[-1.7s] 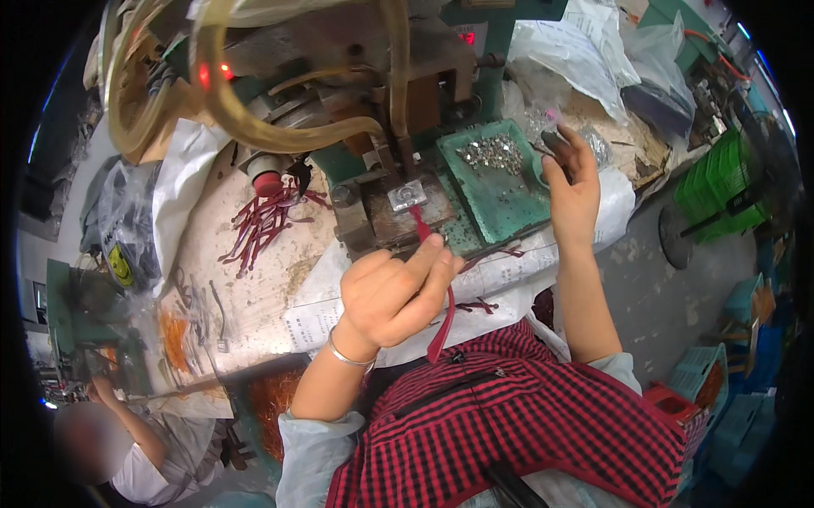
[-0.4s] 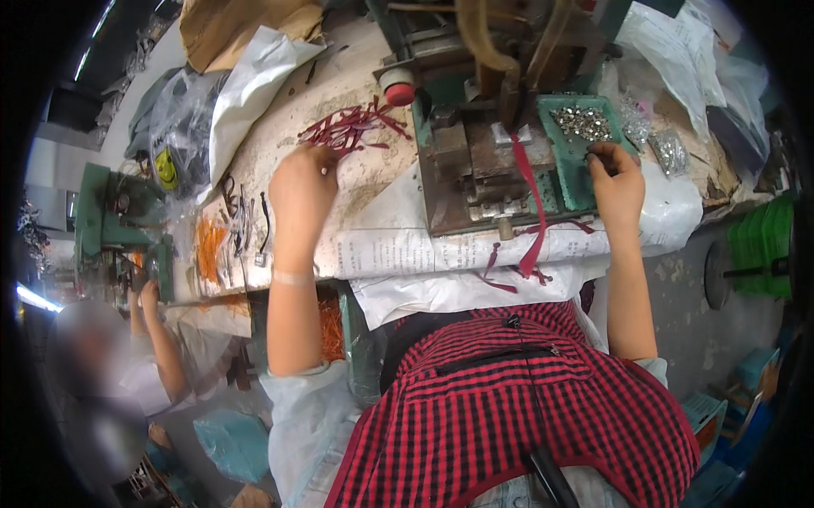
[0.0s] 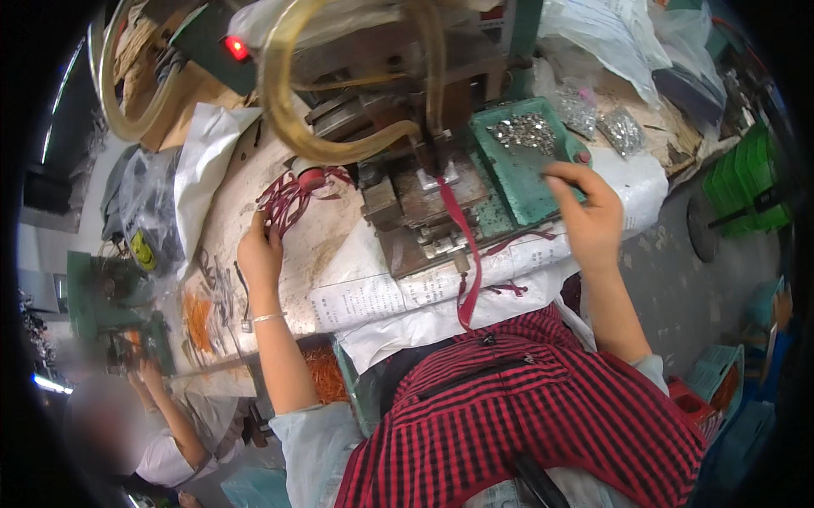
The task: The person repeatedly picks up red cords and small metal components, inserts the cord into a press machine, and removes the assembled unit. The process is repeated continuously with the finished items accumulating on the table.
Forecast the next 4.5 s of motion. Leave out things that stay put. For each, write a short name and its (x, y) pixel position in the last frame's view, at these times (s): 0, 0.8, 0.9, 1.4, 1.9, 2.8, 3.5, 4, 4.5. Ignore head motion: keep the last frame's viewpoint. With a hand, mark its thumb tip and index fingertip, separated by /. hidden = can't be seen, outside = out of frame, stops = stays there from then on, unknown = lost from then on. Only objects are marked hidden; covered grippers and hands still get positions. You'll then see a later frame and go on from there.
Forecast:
red cord: (268, 218) (455, 254) (470, 250) (474, 259) (473, 243) (473, 243) hidden hidden hidden
red cord: hidden hidden hidden hidden hidden (279, 240) (470, 249) (475, 244) (475, 244)
red cord: hidden hidden hidden hidden hidden hidden hidden (259, 255) (263, 222)
left hand: (275, 229)/(272, 215) (458, 235)/(455, 228) (472, 227)/(469, 224) (471, 249)/(468, 236) (269, 214)/(268, 212) (297, 221)/(300, 216) (472, 222)/(472, 223) (298, 255)/(280, 248) (276, 246)/(268, 242)
right hand: (549, 183)/(546, 168) (476, 182)/(481, 112) (518, 148)/(526, 100) (537, 167)/(541, 161) (546, 155)/(544, 146) (447, 164)/(460, 119) (562, 167)/(564, 148) (559, 170)/(561, 161) (583, 183)/(581, 174)

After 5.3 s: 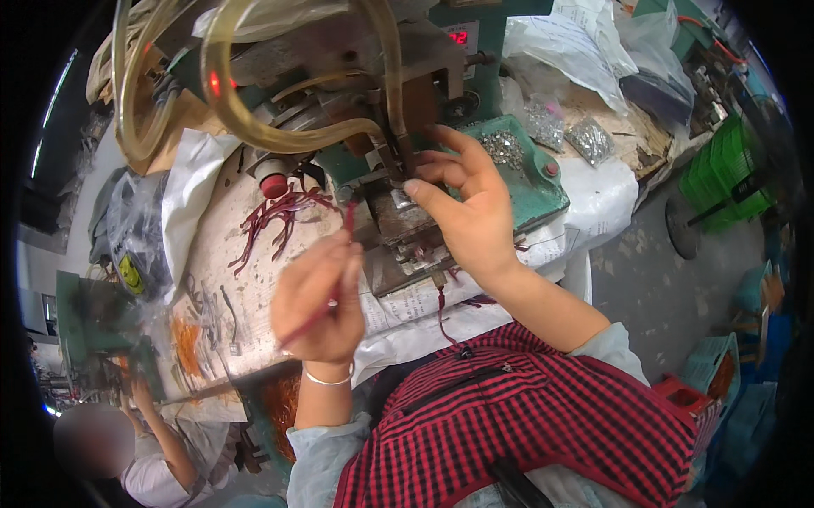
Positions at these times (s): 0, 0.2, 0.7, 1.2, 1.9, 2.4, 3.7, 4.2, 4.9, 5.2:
red cord: (331, 290) (435, 266) (445, 266) (443, 253) (443, 253) hidden hidden hidden hidden hidden
red cord: hidden hidden hidden hidden (295, 226) (331, 287) (446, 257) (446, 257) hidden hidden
red cord: hidden hidden hidden hidden hidden hidden hidden hidden (308, 192) (279, 249)
left hand: (357, 254)/(341, 250) (433, 256)/(435, 251) (443, 248)/(446, 241) (286, 220)/(287, 212) (296, 226)/(293, 219) (352, 261)/(339, 247) (288, 213)/(290, 204) (284, 218)/(286, 210) (324, 201)/(313, 201) (299, 238)/(288, 232)
right hand: (418, 195)/(430, 140) (449, 202)/(445, 135) (496, 185)/(497, 177) (506, 172)/(504, 164) (452, 171)/(451, 157) (419, 203)/(427, 150) (514, 169)/(511, 156) (470, 175)/(466, 160) (431, 211)/(425, 150) (502, 191)/(488, 172)

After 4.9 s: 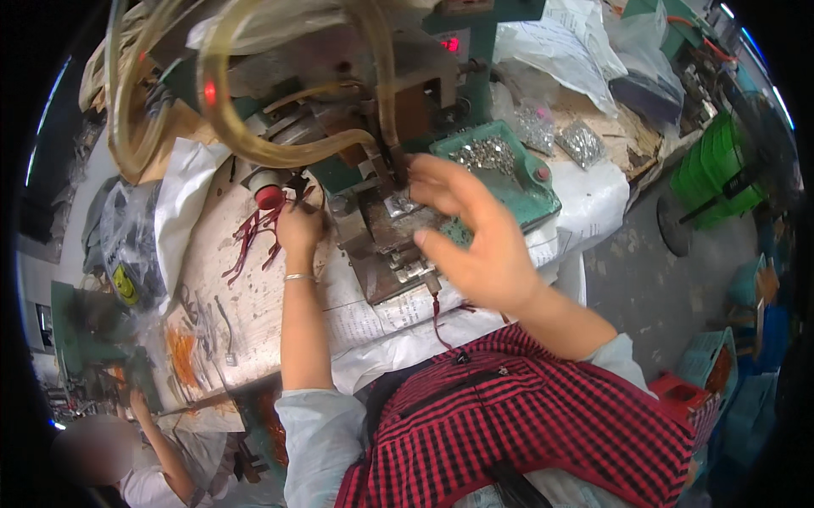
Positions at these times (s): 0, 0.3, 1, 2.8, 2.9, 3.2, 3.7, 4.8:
red cord: (303, 198) (276, 256) (442, 263) hidden hidden hidden hidden hidden
red cord: hidden hidden hidden (328, 315) (359, 310) (443, 266) (454, 261) (456, 257)
left hand: (319, 208)/(307, 208) (296, 246)/(285, 239) (426, 253)/(437, 243) (343, 282)/(335, 275) (369, 287)/(365, 281) (444, 248)/(440, 251) (443, 270)/(440, 257) (285, 234)/(283, 220)
right hand: (428, 217)/(422, 157) (497, 197)/(483, 177) (515, 187)/(512, 177) (417, 215)/(425, 158) (420, 225)/(427, 162) (515, 150)/(520, 112) (509, 196)/(515, 191) (460, 185)/(454, 164)

